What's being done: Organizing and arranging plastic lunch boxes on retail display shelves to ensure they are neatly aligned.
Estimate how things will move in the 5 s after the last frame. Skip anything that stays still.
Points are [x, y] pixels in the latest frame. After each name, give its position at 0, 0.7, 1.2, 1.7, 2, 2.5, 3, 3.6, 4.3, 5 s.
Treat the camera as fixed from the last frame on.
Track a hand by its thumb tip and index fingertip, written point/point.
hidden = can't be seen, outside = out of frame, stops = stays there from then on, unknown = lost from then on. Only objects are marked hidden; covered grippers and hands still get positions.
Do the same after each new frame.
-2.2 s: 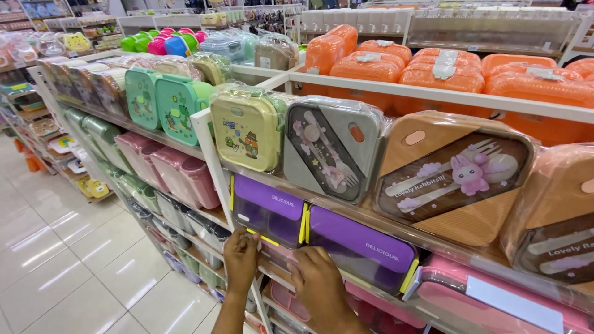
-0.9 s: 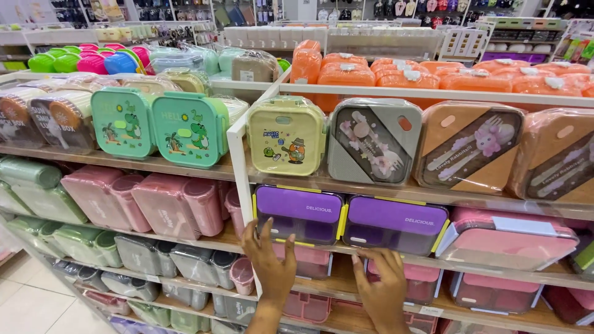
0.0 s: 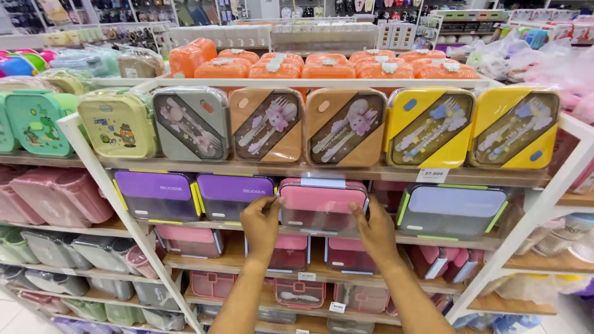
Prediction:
blue lunch box with green clips: [452, 212] [452, 212] [452, 212] [452, 212] [447, 219] [410, 207] stops
blue lunch box with green clips: hidden hidden hidden hidden hidden [504, 196] [482, 200] [490, 208] [488, 206] [483, 212]
left hand: [284, 199]/[280, 200] [287, 205]/[275, 203] [282, 210]/[280, 211] [288, 209]/[281, 211] [339, 222]/[328, 228] [431, 213]/[414, 183] [395, 208]/[367, 185] [388, 208]/[357, 186] [358, 225]/[326, 202] [327, 260]/[309, 231]
right hand: [352, 203]/[357, 198] [341, 221]/[360, 193] [357, 213]/[357, 212] [443, 206]/[474, 203] [482, 208]/[502, 201] [475, 210]/[467, 199] [463, 202]/[487, 208] [471, 220]/[497, 221] [468, 214]/[494, 220] unknown

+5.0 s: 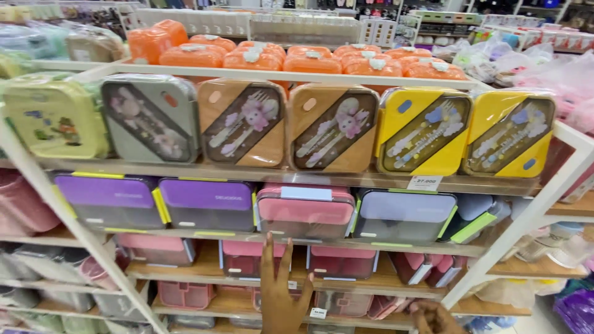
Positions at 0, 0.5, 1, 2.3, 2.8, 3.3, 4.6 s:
purple lunch box with yellow clips: [109, 201] [109, 201] [109, 201] [125, 272] [119, 281] [112, 291] [116, 200]
dark purple lunch box with yellow clips: hidden hidden hidden [118, 191] [137, 192] [143, 190] hidden

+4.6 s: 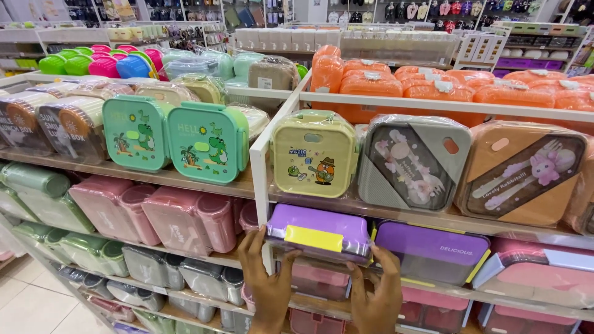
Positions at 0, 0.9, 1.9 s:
left hand: [296, 251]/[263, 229] [294, 228]/[275, 209] [351, 284]/[346, 278]
right hand: [351, 267]/[375, 250] [358, 230]/[373, 222] [570, 316]/outside

